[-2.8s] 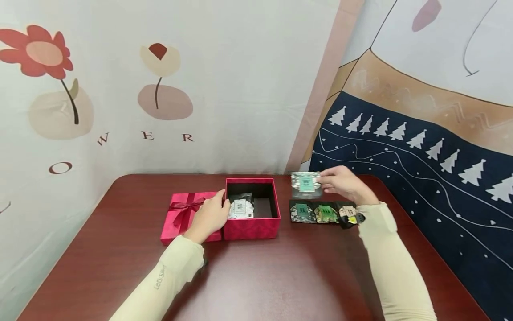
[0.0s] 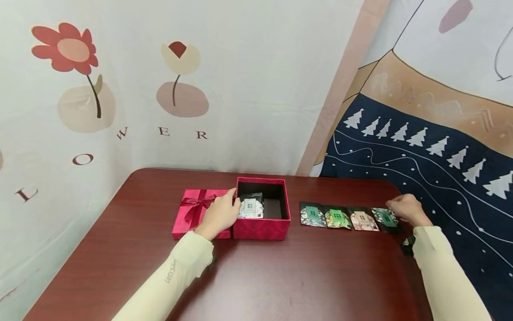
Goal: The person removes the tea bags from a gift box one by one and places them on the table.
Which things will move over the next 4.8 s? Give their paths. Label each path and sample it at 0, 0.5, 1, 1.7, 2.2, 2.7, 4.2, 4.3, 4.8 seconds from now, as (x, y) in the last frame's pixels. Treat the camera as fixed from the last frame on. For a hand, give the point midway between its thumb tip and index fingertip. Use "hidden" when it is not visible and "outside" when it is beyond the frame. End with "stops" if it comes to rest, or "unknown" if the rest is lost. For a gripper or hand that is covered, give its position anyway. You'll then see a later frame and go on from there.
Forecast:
white tea bag: (251, 207) (251, 207) (251, 207) (251, 207) (250, 208) (249, 207) (319, 201) (321, 206) (316, 229)
right hand: (382, 207) (324, 175) (274, 179) (251, 192) (249, 198) (249, 200) (325, 198) (327, 203) (320, 226)

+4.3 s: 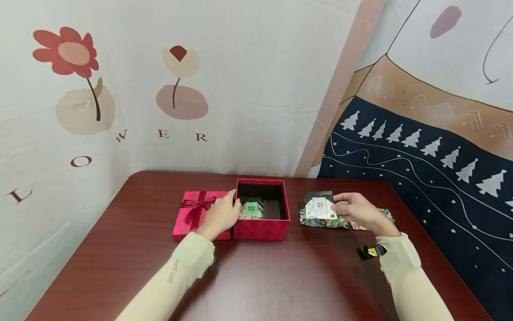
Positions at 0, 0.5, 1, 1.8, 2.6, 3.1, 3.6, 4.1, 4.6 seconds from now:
white tea bag: (320, 206) (315, 229) (315, 235) (321, 242) (321, 248) (321, 248) hidden hidden hidden
right hand: (325, 203) (319, 226) (319, 234) (324, 239) (319, 224) (260, 196) (249, 206) stops

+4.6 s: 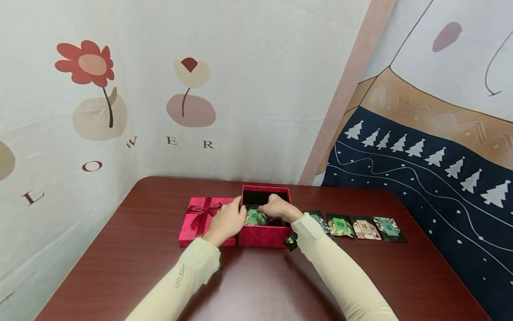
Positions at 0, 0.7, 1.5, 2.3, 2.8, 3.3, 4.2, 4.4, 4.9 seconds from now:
green tea bag: (256, 216) (255, 216) (255, 215) (255, 213) (255, 214) (256, 215) (257, 212) (260, 211) (282, 203)
right hand: (254, 213) (256, 213) (254, 210) (256, 212) (258, 212) (256, 206) (256, 201) (259, 199) (286, 194)

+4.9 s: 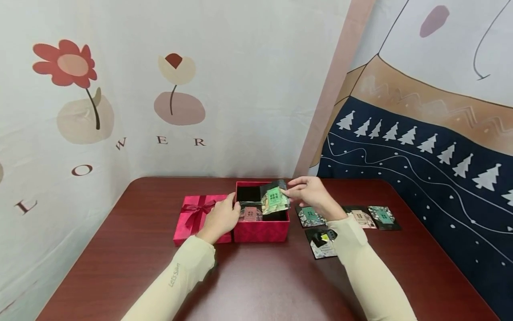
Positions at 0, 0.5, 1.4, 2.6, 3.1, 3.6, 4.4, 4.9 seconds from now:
green tea bag: (274, 198) (321, 207) (357, 238) (353, 245) stops
right hand: (279, 189) (328, 201) (360, 234) (334, 212) (257, 197) (250, 205) (247, 208) (247, 200)

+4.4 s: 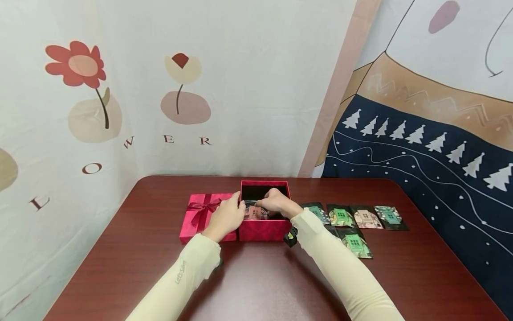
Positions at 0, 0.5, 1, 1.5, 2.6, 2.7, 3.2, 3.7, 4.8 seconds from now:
coral pink tea bag: (256, 212) (257, 213) (257, 213) (255, 210) (261, 204) (264, 202) (297, 199) (352, 217) (382, 241)
right hand: (251, 206) (251, 198) (246, 200) (248, 205) (259, 199) (263, 198) (297, 195) (350, 211) (386, 238)

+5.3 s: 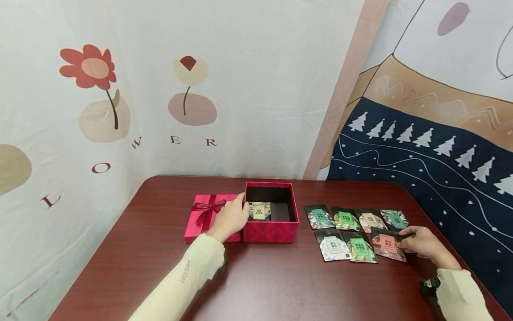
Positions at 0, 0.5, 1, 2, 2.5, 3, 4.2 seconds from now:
right hand: (393, 240) (373, 215) (306, 186) (257, 202) stops

